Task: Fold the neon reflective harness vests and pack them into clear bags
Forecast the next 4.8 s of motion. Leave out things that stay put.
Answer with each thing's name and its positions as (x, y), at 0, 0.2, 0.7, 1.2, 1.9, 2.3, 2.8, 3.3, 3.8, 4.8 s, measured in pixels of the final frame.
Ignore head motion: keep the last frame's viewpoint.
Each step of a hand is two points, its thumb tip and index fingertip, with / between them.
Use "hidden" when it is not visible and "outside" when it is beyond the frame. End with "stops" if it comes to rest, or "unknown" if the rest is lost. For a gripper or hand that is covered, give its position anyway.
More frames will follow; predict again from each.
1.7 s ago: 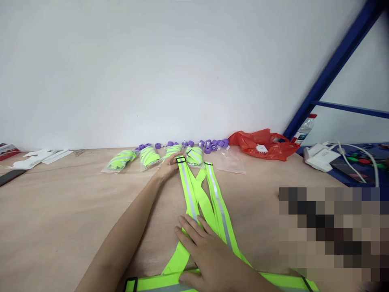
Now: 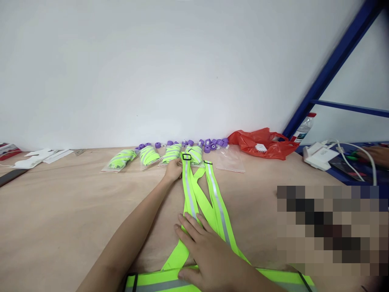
neon yellow reflective harness vest: (207, 229) (207, 228) (208, 229) (209, 228) (207, 231) (206, 236) (208, 231) (211, 225) (211, 225) (208, 242)
left hand: (186, 168)/(188, 165) (186, 167)/(187, 165) (186, 158)/(188, 162) (184, 159)/(182, 153) (185, 162)/(186, 159) (201, 258)/(206, 231) outside/(212, 262) (204, 282)/(211, 255) outside/(210, 255) outside/(139, 287)

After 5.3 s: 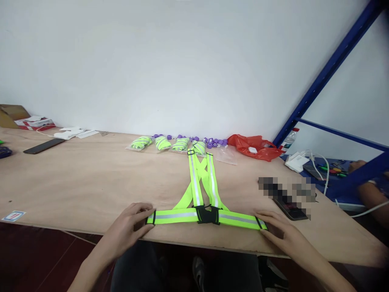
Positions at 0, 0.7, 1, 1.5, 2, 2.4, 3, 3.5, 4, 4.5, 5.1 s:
left hand: (152, 222)/(158, 210) (155, 213)/(153, 214) (157, 215)/(162, 204) (167, 219)/(169, 202) (166, 220)/(167, 196) (168, 222)/(168, 199) (162, 215)/(167, 203) (163, 218)/(168, 203) (163, 218)/(164, 198) (193, 219)/(202, 208) (199, 215)/(203, 205)
right hand: (260, 228)/(254, 216) (258, 220)/(259, 218) (257, 226)/(248, 213) (252, 233)/(243, 215) (246, 224)/(247, 206) (249, 228)/(248, 210) (258, 224)/(252, 213) (216, 211)/(210, 208) (197, 219)/(189, 217) (206, 221)/(194, 213) (214, 219)/(219, 205)

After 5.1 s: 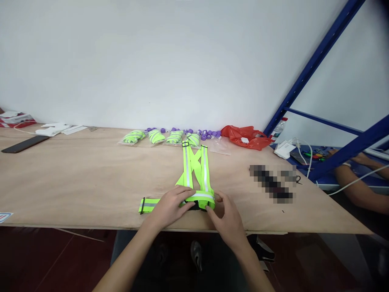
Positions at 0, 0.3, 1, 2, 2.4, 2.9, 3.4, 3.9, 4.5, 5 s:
left hand: (194, 202)/(198, 193) (198, 199)/(202, 190) (191, 207)/(197, 198) (192, 209)/(196, 197) (192, 210)/(196, 198) (192, 210)/(193, 201) (192, 211)/(191, 206) (192, 210)/(197, 202) (190, 210)/(195, 201) (187, 210)/(196, 201)
right hand: (208, 205)/(213, 192) (197, 202)/(210, 186) (219, 204)/(211, 192) (216, 203)/(206, 188) (222, 206)/(207, 193) (221, 209)/(202, 201) (220, 205)/(204, 202) (221, 204)/(206, 201) (207, 215)/(203, 202) (192, 229)/(187, 203)

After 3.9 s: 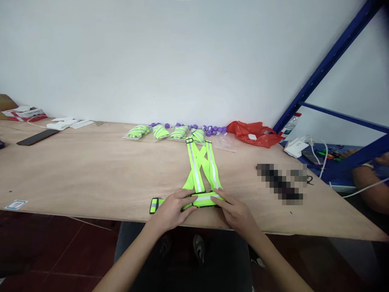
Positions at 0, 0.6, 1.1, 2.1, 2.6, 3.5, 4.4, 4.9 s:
neon yellow reflective harness vest: (202, 179) (203, 179) (202, 178) (203, 179) (205, 178) (205, 177) (205, 174) (207, 173)
left hand: (195, 207)/(200, 199) (192, 206)/(198, 198) (190, 206)/(199, 198) (155, 212)/(161, 203) (155, 204)/(154, 195) (169, 214)/(172, 193) (217, 196)/(222, 193) (222, 198)/(219, 196)
right hand: (225, 202)/(209, 198) (210, 212)/(206, 199) (195, 225)/(189, 199) (203, 220)/(188, 201) (204, 220)/(188, 200) (206, 220)/(188, 200) (199, 222)/(192, 201) (202, 225)/(194, 206)

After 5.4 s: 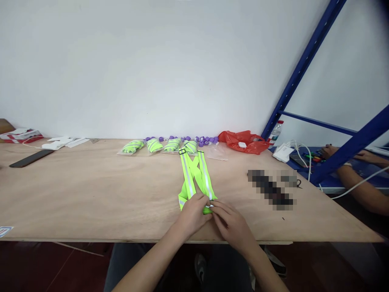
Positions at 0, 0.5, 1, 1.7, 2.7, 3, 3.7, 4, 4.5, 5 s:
neon yellow reflective harness vest: (196, 183) (198, 184) (196, 182) (197, 184) (196, 185) (195, 194) (194, 200) (194, 200) (194, 207) (193, 196)
left hand: (210, 214)/(210, 210) (209, 216)/(212, 210) (208, 225)/(211, 205) (205, 216)/(205, 203) (198, 216)/(207, 208) (193, 229)/(203, 218) (182, 239)/(196, 223) (185, 236)/(197, 222) (184, 239)/(197, 231) (194, 225)/(193, 218)
right hand: (217, 213)/(207, 208) (219, 214)/(213, 212) (216, 218)/(206, 203) (217, 213)/(212, 211) (221, 214)/(213, 209) (218, 229)/(208, 222) (214, 242)/(208, 232) (217, 233)/(206, 230) (215, 240)/(208, 233) (213, 222)/(204, 215)

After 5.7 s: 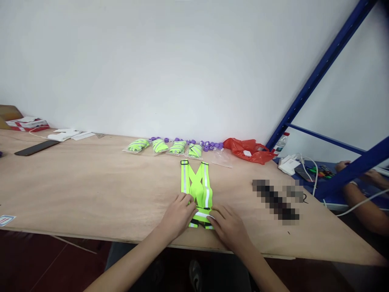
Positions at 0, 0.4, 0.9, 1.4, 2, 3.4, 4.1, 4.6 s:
neon yellow reflective harness vest: (198, 197) (197, 201) (200, 218) (203, 209) (202, 204) (206, 210) (203, 208) (204, 206)
left hand: (196, 208)/(195, 210) (196, 239)/(196, 213) (188, 250)/(200, 234) (196, 212)/(194, 217) (193, 207)/(194, 210) (198, 222)/(198, 221) (199, 203)/(201, 203) (200, 205)/(198, 207)
right hand: (211, 214)/(211, 215) (209, 237)/(208, 221) (222, 251)/(212, 243) (213, 215)/(213, 223) (212, 210)/(212, 216) (214, 225)/(211, 223) (211, 205)/(207, 198) (210, 217)/(206, 203)

